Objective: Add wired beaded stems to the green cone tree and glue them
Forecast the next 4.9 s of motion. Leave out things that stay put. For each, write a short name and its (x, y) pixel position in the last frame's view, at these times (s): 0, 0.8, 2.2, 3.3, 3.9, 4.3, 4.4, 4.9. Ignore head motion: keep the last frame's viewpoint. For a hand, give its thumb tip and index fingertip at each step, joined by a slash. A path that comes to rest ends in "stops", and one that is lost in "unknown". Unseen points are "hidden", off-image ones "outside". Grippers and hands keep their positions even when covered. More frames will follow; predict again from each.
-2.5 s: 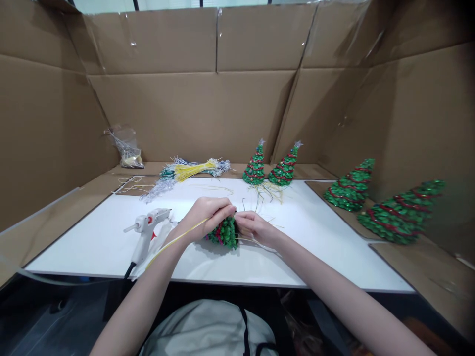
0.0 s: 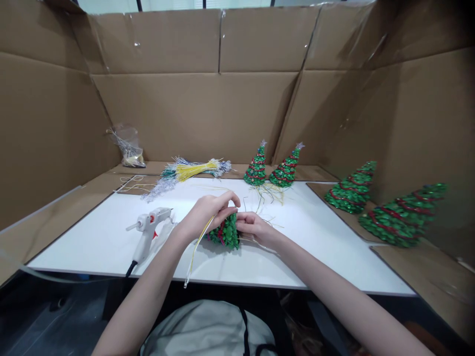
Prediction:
yellow wired beaded stem: (202, 235) (193, 223) (193, 216) (201, 213) (209, 211) (216, 214) (218, 215) (224, 218)
left hand: (235, 208)/(236, 209) (234, 209)/(236, 209) (224, 213)/(230, 208) (227, 213)/(228, 210) (225, 211)/(226, 208) (230, 215)/(230, 212) (228, 212)/(227, 209) (231, 214)/(230, 213)
right hand: (234, 226)/(230, 227) (233, 226)/(236, 229) (236, 225)/(235, 228) (234, 222)/(239, 229) (235, 225)/(237, 230) (236, 217)/(241, 230) stops

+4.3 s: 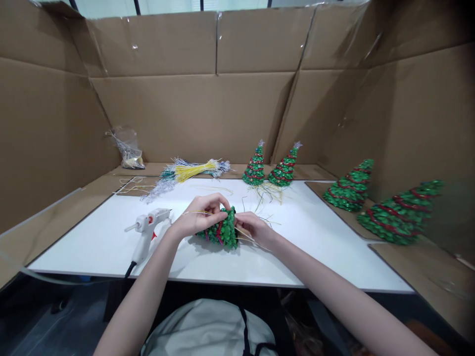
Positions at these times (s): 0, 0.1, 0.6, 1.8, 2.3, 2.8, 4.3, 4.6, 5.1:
yellow wired beaded stem: (214, 215) (216, 215) (221, 218) (226, 222) (236, 230) (241, 233) (242, 234) stops
left hand: (228, 215)/(228, 212) (226, 212)/(225, 209) (229, 214)/(228, 213) (224, 208)/(225, 209) (224, 208)/(224, 207) (228, 214)/(229, 214) (219, 211)/(218, 215) (220, 211)/(218, 216) (217, 213)/(214, 220)

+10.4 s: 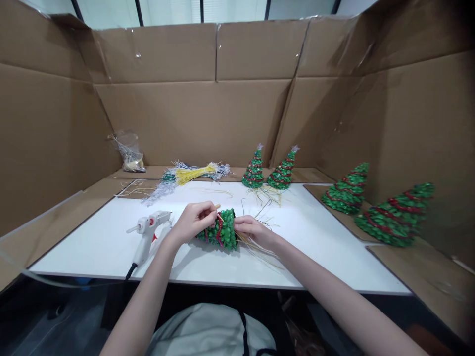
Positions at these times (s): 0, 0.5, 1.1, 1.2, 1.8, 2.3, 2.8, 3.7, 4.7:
left hand: (216, 213)/(215, 222) (215, 216)/(215, 222) (214, 217)/(215, 223) (214, 218)/(214, 223) (217, 224)/(215, 228) (217, 222)/(211, 227) (218, 223)/(213, 230) (216, 221)/(207, 225) (213, 218)/(216, 220)

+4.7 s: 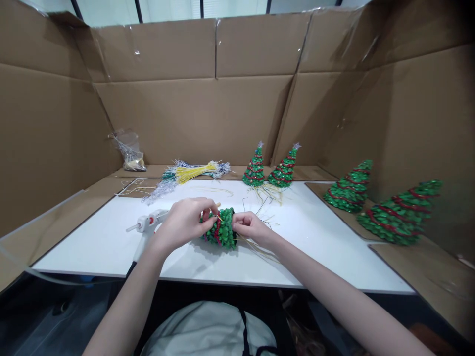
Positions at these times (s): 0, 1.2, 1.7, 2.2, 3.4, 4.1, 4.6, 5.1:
white hot glue gun: (149, 225) (149, 225) (149, 225) (149, 225) (151, 226) (152, 226) (159, 235) (168, 242)
left hand: (213, 217)/(216, 219) (220, 218)/(219, 223) (185, 263)/(194, 262) (136, 259)/(129, 262) (159, 241)/(148, 246) (158, 238)/(157, 232) (166, 246)/(166, 249) (177, 252)/(182, 244)

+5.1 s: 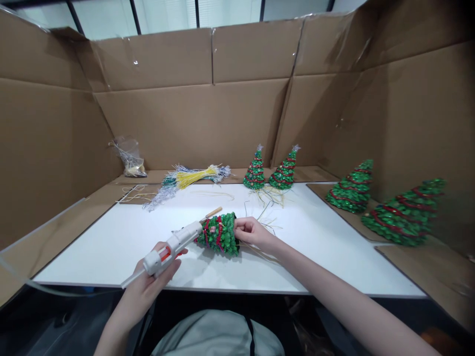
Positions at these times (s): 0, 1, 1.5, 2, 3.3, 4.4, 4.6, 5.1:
white hot glue gun: (169, 251) (190, 259) stops
left hand: (179, 260)/(184, 252) (191, 268)/(187, 272) (190, 270)/(187, 277) (191, 271)/(185, 278) (191, 269)/(190, 272) (192, 271)/(186, 281) stops

